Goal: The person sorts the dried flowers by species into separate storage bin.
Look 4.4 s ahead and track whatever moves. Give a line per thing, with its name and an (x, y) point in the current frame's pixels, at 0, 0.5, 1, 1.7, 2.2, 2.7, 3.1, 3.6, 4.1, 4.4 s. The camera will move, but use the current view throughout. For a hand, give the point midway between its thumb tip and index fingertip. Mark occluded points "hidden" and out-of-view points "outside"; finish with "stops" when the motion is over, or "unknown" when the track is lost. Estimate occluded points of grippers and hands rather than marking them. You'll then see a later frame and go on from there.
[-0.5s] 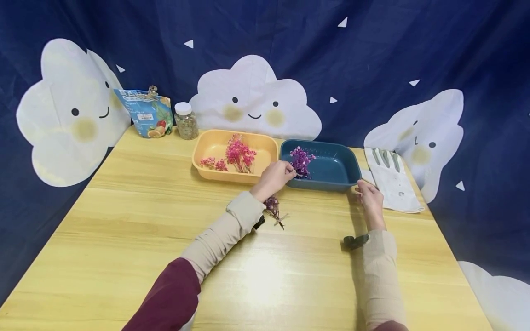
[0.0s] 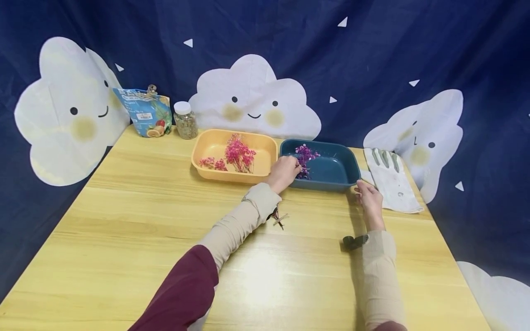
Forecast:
dark purple dried flower sprig: (305, 157) (313, 170) (309, 171) stops
light purple dried flower sprig: (275, 214) (275, 214) (275, 214) (275, 214) (267, 203) (265, 198) (272, 198) (294, 181) (306, 159) (311, 150)
left hand: (299, 170) (305, 175) (304, 169) (280, 204) (274, 223) (271, 220) (269, 220) (287, 207) (303, 179) (307, 167)

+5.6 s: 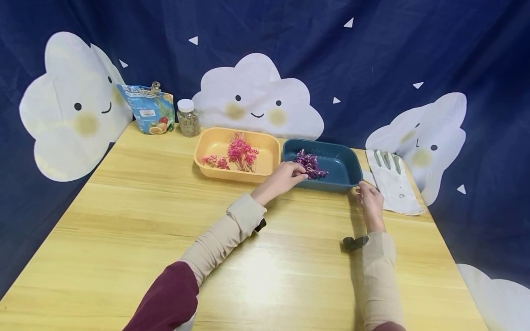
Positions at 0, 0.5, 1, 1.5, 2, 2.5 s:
left hand: (306, 175) (269, 185) (219, 169) (223, 181) (230, 192) (231, 195)
right hand: (359, 184) (361, 184) (354, 183) (328, 190) (315, 197) (312, 198)

